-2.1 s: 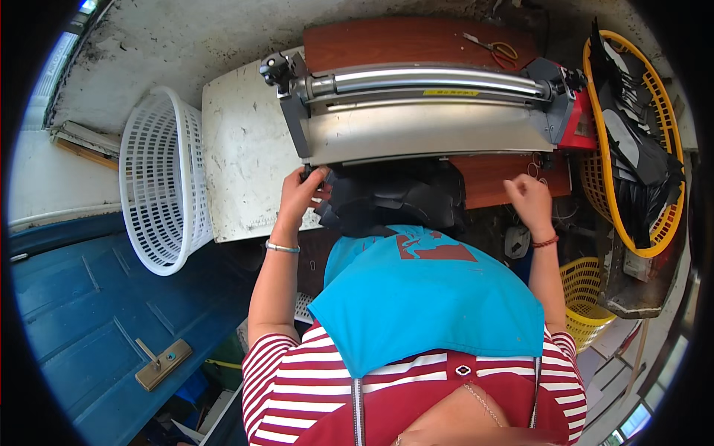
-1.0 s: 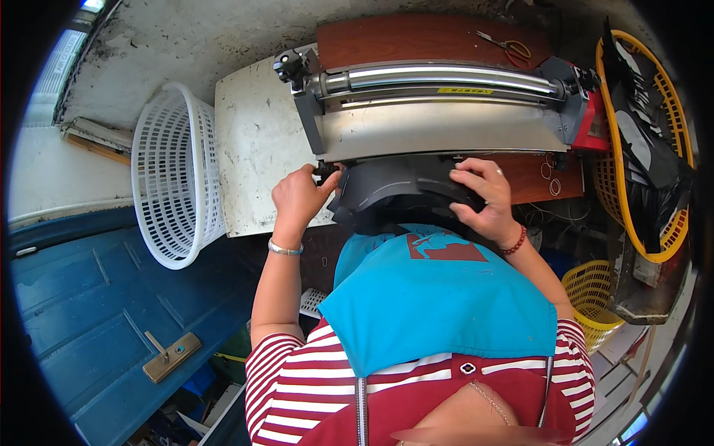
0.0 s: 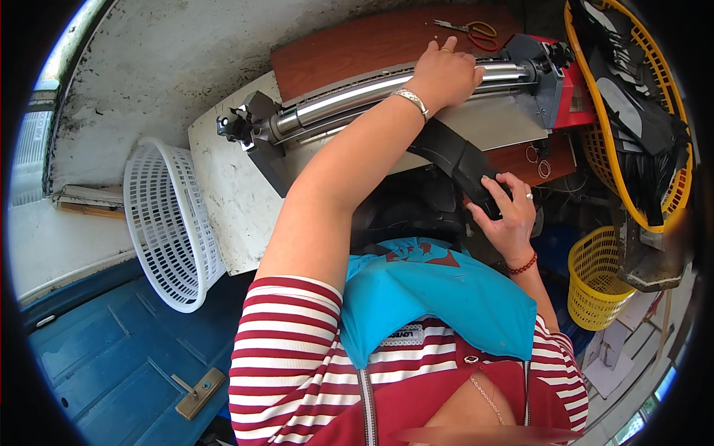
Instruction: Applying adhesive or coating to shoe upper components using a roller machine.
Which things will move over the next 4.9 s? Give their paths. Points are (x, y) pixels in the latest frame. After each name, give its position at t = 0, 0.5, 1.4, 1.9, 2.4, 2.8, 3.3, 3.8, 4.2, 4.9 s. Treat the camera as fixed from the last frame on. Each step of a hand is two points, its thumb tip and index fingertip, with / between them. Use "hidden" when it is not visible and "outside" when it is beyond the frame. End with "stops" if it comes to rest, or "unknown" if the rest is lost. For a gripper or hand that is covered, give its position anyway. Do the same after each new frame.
black shoe upper piece: (460, 159) (448, 128) hidden hidden hidden hidden hidden (442, 74) hidden hidden
black shoe upper piece: hidden hidden (373, 214) (449, 112) (421, 50) (365, 27) hidden hidden hidden hidden
black shoe upper piece: hidden hidden hidden hidden hidden (449, 174) (432, 107) (411, 82) (240, 43) (175, 244)
left hand: (479, 69)/(460, 69) (402, 69)/(385, 57) outside (375, 66)/(372, 62) (337, 7)/(338, 13) (369, 56)/(371, 47) (366, 60)/(364, 48) (405, 175)/(403, 172) (170, 83)/(160, 66) (189, 209)/(173, 201)
right hand: (473, 206)/(485, 180) (451, 163)/(460, 141) (429, 215)/(425, 205) (420, 185)/(423, 177) (399, 237)/(402, 229) (462, 178)/(460, 172) (440, 174)/(444, 167) (415, 211)/(417, 207) (413, 217)/(414, 213) (389, 207)/(388, 203)

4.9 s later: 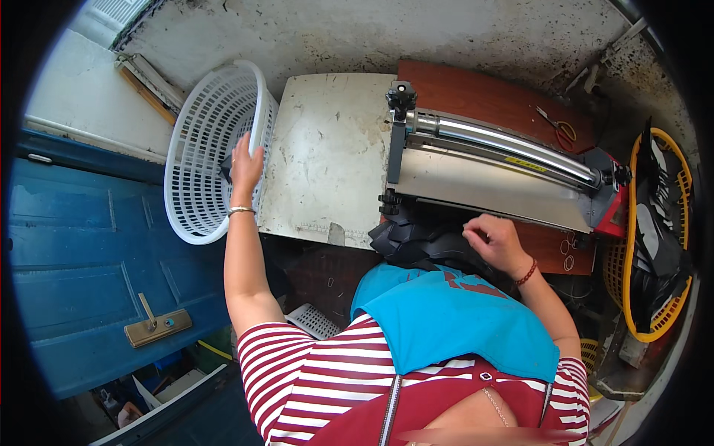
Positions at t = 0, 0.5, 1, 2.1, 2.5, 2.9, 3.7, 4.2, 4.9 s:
black roller adjustment knob: (402, 96) (398, 100) (393, 99) hidden hidden hidden hidden (382, 100) (398, 98)
left hand: (257, 149)/(245, 133) (416, 113)/(404, 88) (411, 114)/(409, 90) (425, 114)/(420, 91) (423, 111)/(417, 90) (428, 115)/(412, 79) (411, 113)/(406, 100) (421, 110)/(418, 88) (416, 116)/(417, 93)
right hand: (466, 235)/(467, 231) (397, 103)/(392, 80) (395, 105)/(387, 79) (389, 101)/(384, 82) (387, 89)/(405, 83) (387, 97)/(388, 89) (390, 98)/(405, 94) (403, 137)/(408, 116) (459, 237)/(458, 231)

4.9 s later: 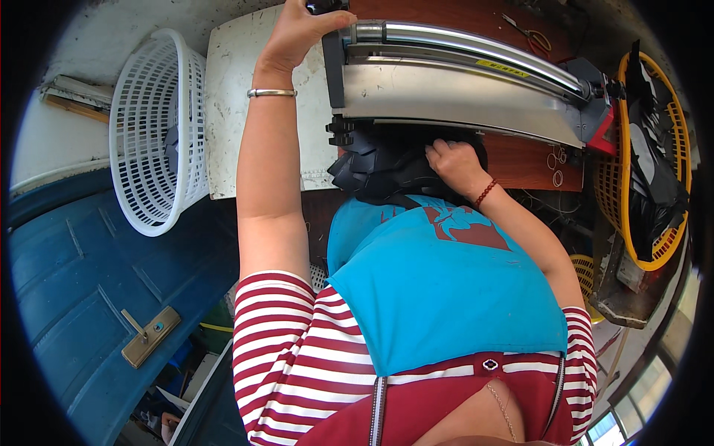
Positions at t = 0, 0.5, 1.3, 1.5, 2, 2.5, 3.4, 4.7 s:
black shoe upper piece: hidden (443, 160) (475, 83) (466, 102) (494, 94) (504, 27) outside hidden
black shoe upper piece: hidden hidden hidden hidden hidden hidden (452, 211) (604, 353)
left hand: (353, 22)/outside (348, 23)/outside (468, 30)/(459, 22) (475, 32)/(452, 40) (457, 19)/(446, 13) outside outside unknown
right hand: (433, 158)/(431, 151) (487, 162)/(486, 154) (506, 123)/(508, 122) (483, 142)/(485, 138) (456, 145)/(463, 141) (458, 163)/(454, 149) (490, 226)/(498, 221) (629, 362)/(629, 356)

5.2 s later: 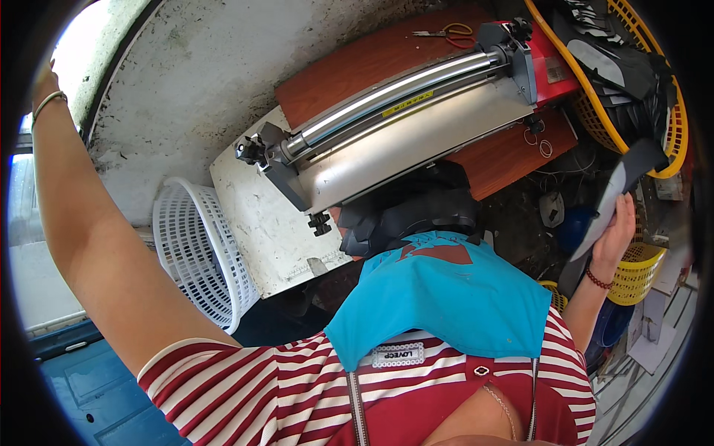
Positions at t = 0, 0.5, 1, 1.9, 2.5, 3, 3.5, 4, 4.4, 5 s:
black shoe upper piece: (611, 201) (501, 132) (436, 118) (413, 57) hidden hidden hidden hidden hidden hidden
black shoe upper piece: hidden hidden hidden (409, 201) (431, 128) (428, 58) (340, 56) hidden hidden hidden
black shoe upper piece: hidden hidden hidden hidden hidden hidden (413, 217) (442, 169) (456, 117) (438, 59)
right hand: (619, 199)/(618, 187) (542, 160)/(541, 140) (452, 143)/(450, 138) (434, 191)/(434, 188) (477, 149)/(479, 151) (440, 231)/(431, 214) (456, 226)/(440, 214) (485, 193)/(478, 184) (433, 175)/(429, 164) (441, 230)/(424, 214)

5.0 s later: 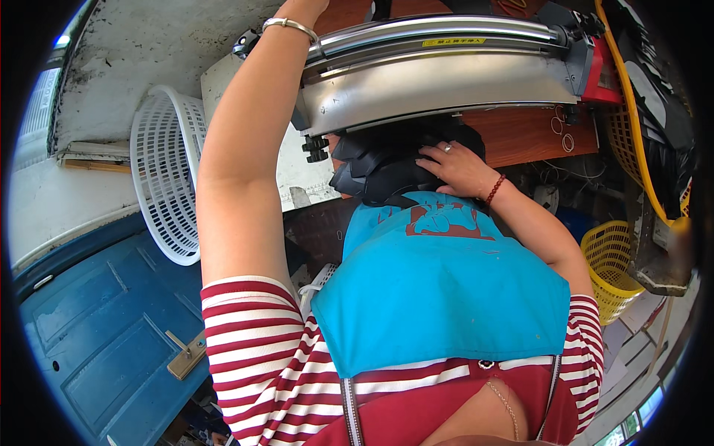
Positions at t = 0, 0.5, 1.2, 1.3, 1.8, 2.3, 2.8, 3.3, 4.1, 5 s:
black shoe upper piece: (402, 178) (440, 134) (475, 11) (458, 5) (382, 0) hidden hidden hidden hidden hidden
black shoe upper piece: hidden hidden hidden hidden (415, 148) (435, 138) (471, 75) outside hidden hidden
black shoe upper piece: hidden hidden hidden hidden hidden hidden hidden hidden (484, 72) (413, 3)
left hand: outside outside outside outside outside outside (404, 18)/(398, 17) outside (388, 9)/(388, 9) (393, 15)/(395, 19)
right hand: (438, 188)/(423, 165) (495, 153)/(491, 138) (432, 134)/(432, 119) (432, 133)/(433, 120) (437, 129)/(440, 126) (488, 160)/(487, 152) (459, 124)/(469, 126) (433, 135)/(432, 128) (419, 139)/(422, 135) (491, 103)/(500, 107)

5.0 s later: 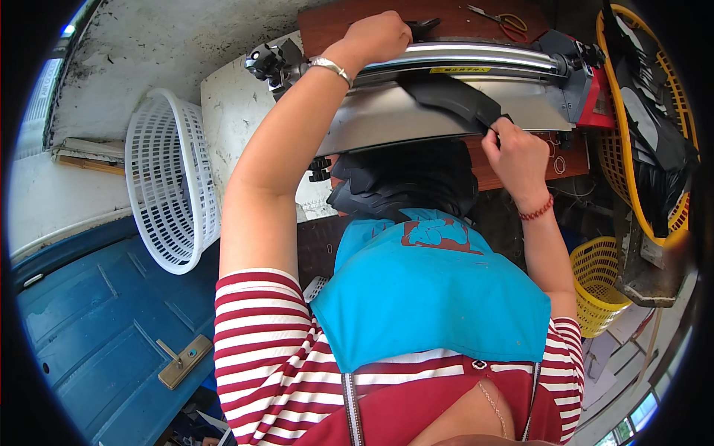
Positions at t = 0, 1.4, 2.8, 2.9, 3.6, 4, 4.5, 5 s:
black shoe upper piece: hidden (479, 82) (113, 170) (124, 179) (158, 209) hidden hidden hidden
black shoe upper piece: hidden hidden hidden hidden (454, 117) (481, 92) (479, 33) hidden
black shoe upper piece: hidden hidden hidden hidden hidden hidden (398, 171) (451, 92)
left hand: (401, 38)/(402, 42) (407, 36)/(400, 34) (124, 156)/(117, 155) (146, 164)/(138, 158) (377, 56)/(379, 31) (402, 23)/(398, 22) outside (406, 39)/(398, 44)
right hand: (491, 131)/(499, 136) (470, 132)/(470, 128) (426, 171)/(422, 164) (425, 171)/(421, 164) (504, 157)/(492, 140) (433, 168)/(428, 154) (417, 165)/(415, 158) (474, 124)/(474, 113)

